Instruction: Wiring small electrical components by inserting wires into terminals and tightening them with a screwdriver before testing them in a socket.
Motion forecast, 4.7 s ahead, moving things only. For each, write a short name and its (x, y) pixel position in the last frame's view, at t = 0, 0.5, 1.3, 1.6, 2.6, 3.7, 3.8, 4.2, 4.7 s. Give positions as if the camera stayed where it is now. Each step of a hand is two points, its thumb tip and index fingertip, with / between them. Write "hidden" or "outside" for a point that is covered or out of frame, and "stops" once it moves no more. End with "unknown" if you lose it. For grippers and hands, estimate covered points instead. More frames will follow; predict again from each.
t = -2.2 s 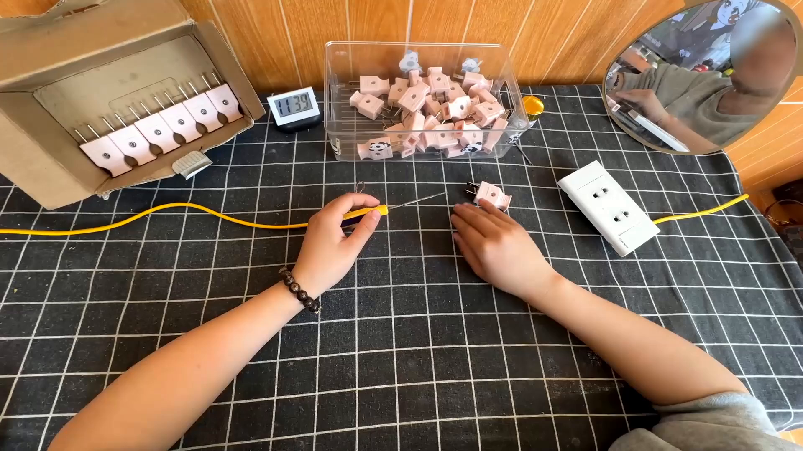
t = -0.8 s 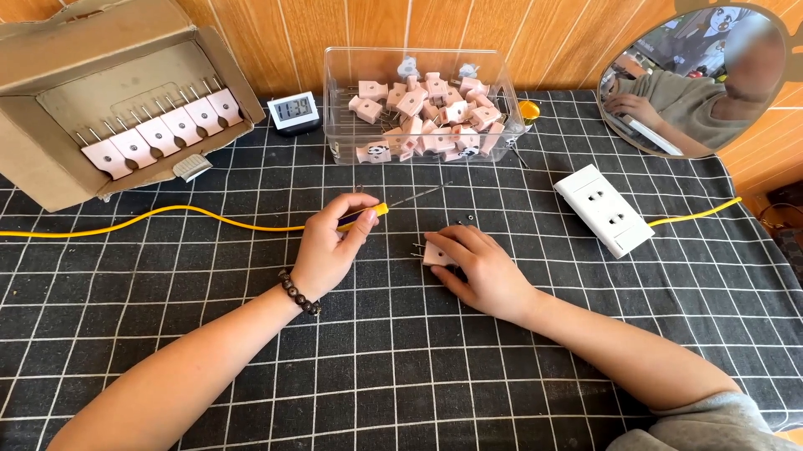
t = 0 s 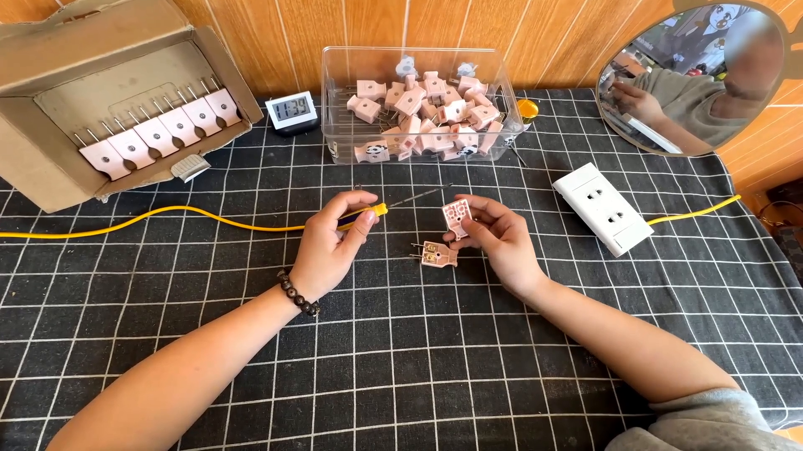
yellow and blue screwdriver: (380, 209) (380, 210) (381, 213) (379, 211) (380, 212) (388, 227) stops
pink plug shell half, ribbed: (457, 217) (484, 189) stops
pink plug shell half: (439, 256) (439, 256) (440, 245) (439, 235) (515, 185) stops
metal plug prong with terminal: (419, 246) (419, 246) hidden hidden (433, 239) (456, 219) stops
left hand: (370, 212)/(375, 198) (371, 213)/(376, 199) (372, 215)/(377, 200) (370, 214)/(375, 197) (372, 215)/(376, 199) (385, 233)/(393, 219) stops
right hand: (466, 222)/(456, 198) (489, 187)/(490, 174) (446, 255)/(448, 236) (454, 244)/(453, 247) (447, 262)/(444, 258) (459, 224)/(447, 211) (460, 224)/(447, 212) (461, 216)/(452, 215) (463, 216)/(457, 215)

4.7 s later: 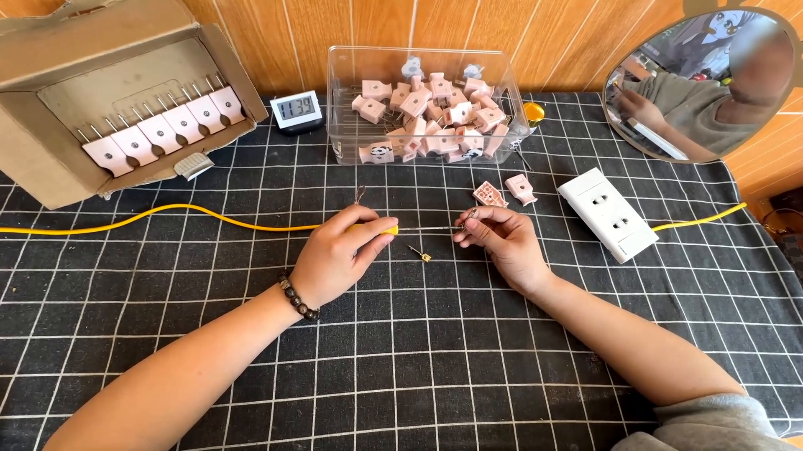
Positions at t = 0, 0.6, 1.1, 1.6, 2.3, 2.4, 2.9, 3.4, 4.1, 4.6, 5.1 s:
yellow and blue screwdriver: (391, 231) (395, 237) (394, 238) (394, 240) (394, 234) (394, 240) (393, 242) (393, 233) (399, 248) (391, 231) (391, 230)
metal plug prong with terminal: (464, 222) (470, 224) (469, 225) (469, 226) (469, 226) (469, 226) (469, 226) (469, 224) (460, 246) (468, 223) (469, 220)
left hand: (387, 234)/(396, 224) (391, 244)/(403, 229) (389, 238)/(400, 233) (390, 237)/(399, 235) (386, 238)/(394, 224) (382, 228)/(392, 233) (381, 228)/(391, 237) (389, 239)/(396, 223) (403, 251)/(404, 237) (390, 237)/(392, 223) (389, 236)/(392, 224)
right hand: (467, 219)/(461, 218) (472, 226)/(467, 222) (472, 228)/(467, 226) (471, 230)/(466, 226) (472, 229)/(467, 226) (470, 232)/(464, 228) (470, 231)/(464, 229) (471, 229)/(466, 225) (463, 239)/(458, 236) (468, 223)/(463, 219) (472, 218)/(466, 214)

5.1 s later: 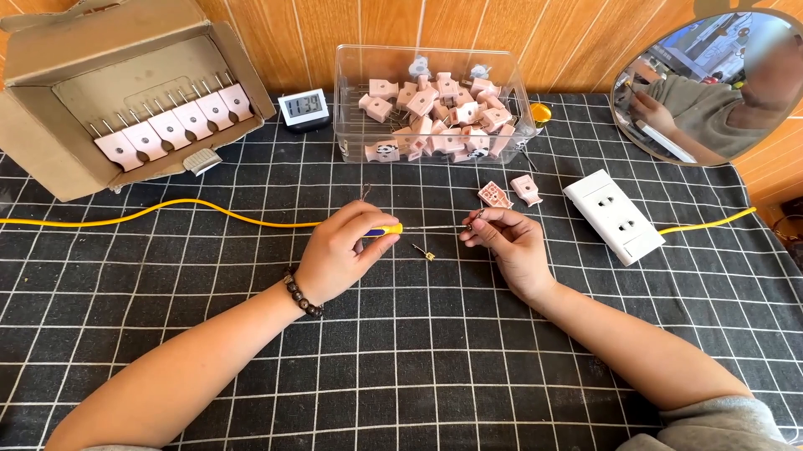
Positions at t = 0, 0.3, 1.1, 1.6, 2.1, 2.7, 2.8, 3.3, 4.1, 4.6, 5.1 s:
yellow and blue screwdriver: (395, 229) (395, 230) (401, 231) (396, 234) (383, 221) (392, 231) (392, 231) (392, 231) (392, 231) (392, 231) (382, 212)
yellow cable with stripped end: (196, 200) (196, 200) (196, 200) (196, 200) (196, 200) (197, 202) (197, 210) (239, 244) (242, 239) (244, 260) (243, 257)
metal plug prong with terminal: (473, 220) (473, 221) (476, 221) (475, 222) (470, 222) (465, 226) (465, 227) (451, 253) (449, 261) (456, 250) (463, 230)
left hand: (393, 235)/(397, 223) (395, 236)/(400, 225) (393, 238)/(404, 234) (395, 231)/(400, 226) (381, 224)/(383, 213) (336, 222)/(330, 214) (338, 221)/(334, 213) (407, 269)/(416, 266) (406, 276)/(414, 274) (409, 261)/(413, 255) (365, 214)/(381, 206)
right hand: (476, 219)/(470, 214) (474, 220)/(470, 216) (477, 219)/(473, 216) (476, 225)/(473, 220) (470, 224)/(467, 221) (466, 229)/(463, 226) (466, 227)/(464, 224) (457, 248)/(449, 245) (453, 256)/(446, 253) (467, 236)/(458, 234) (472, 220)/(464, 215)

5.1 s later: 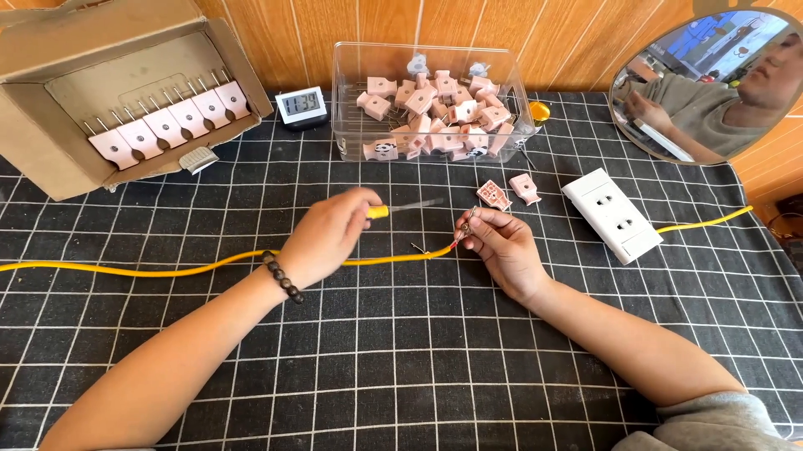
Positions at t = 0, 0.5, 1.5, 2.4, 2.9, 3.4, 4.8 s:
yellow and blue screwdriver: (380, 212) (390, 227) (390, 240) (395, 246) (400, 247) (393, 241) (361, 216)
left hand: (363, 213)/(379, 204) (383, 228)/(396, 221) (389, 245)/(388, 237) (393, 254)/(401, 248) (397, 257)/(404, 251) (391, 244)/(400, 235) (407, 272)/(406, 260)

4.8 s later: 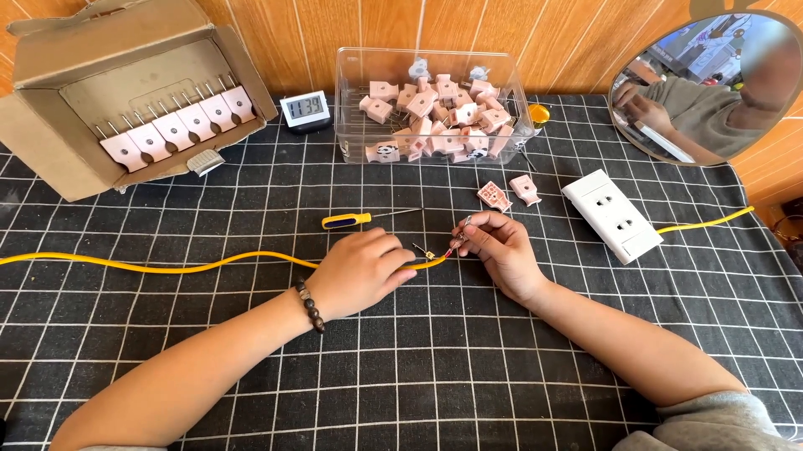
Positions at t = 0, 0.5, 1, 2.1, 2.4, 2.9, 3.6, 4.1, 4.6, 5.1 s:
yellow and blue screwdriver: (364, 218) (364, 218) (364, 218) (364, 218) (364, 218) (364, 218) (371, 204) (396, 222) (395, 234) (395, 224)
yellow cable with stripped end: (238, 257) (237, 255) (234, 255) (233, 255) (233, 254) (242, 251) (228, 239) stops
metal plug prong with terminal: (462, 233) (452, 217) (436, 203) (439, 205) (438, 204) (447, 206) (419, 229) stops
metal plug prong with terminal: (424, 251) (424, 251) (424, 251) (438, 253) (448, 233) (467, 220) (468, 220) (467, 222) stops
left hand: (410, 271)/(409, 259) (408, 260)/(413, 259) (407, 251)/(414, 254) (408, 252)/(413, 256) (407, 251)/(414, 254) (410, 256)/(422, 244) (354, 214)/(367, 202) (390, 225)/(395, 217) (388, 233)/(395, 226) (389, 231)/(406, 209)
right hand: (466, 226)/(460, 224) (468, 225)/(460, 223) (435, 272)/(427, 248) (452, 256)/(439, 253) (456, 235)/(449, 230) (471, 218)/(462, 213) (471, 217)/(464, 211) (472, 220)/(464, 215) stops

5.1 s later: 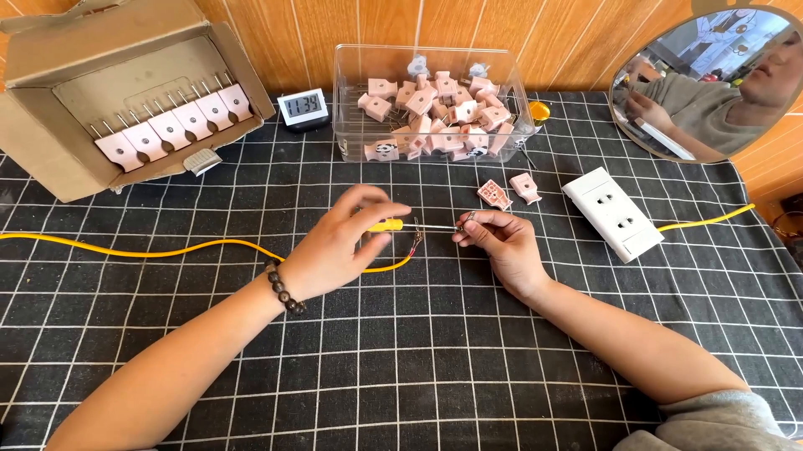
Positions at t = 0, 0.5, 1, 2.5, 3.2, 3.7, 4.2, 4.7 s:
yellow and blue screwdriver: (394, 224) (393, 230) (373, 205) (354, 207) (354, 207) (354, 207) (351, 203) (392, 211)
yellow cable with stripped end: (222, 242) (222, 242) (222, 242) (254, 263) (251, 258) (250, 243) (239, 250) (240, 250)
metal plug prong with terminal: (418, 231) (418, 231) (418, 231) (453, 219) (451, 213) (454, 211) (456, 215) (451, 209)
left hand: (387, 231)/(405, 208) (388, 223)/(394, 225) (368, 190)/(373, 193) (414, 273)/(426, 265) (408, 259)/(422, 254) (404, 256)/(415, 249) (337, 217)/(348, 200) (384, 208)/(390, 202)

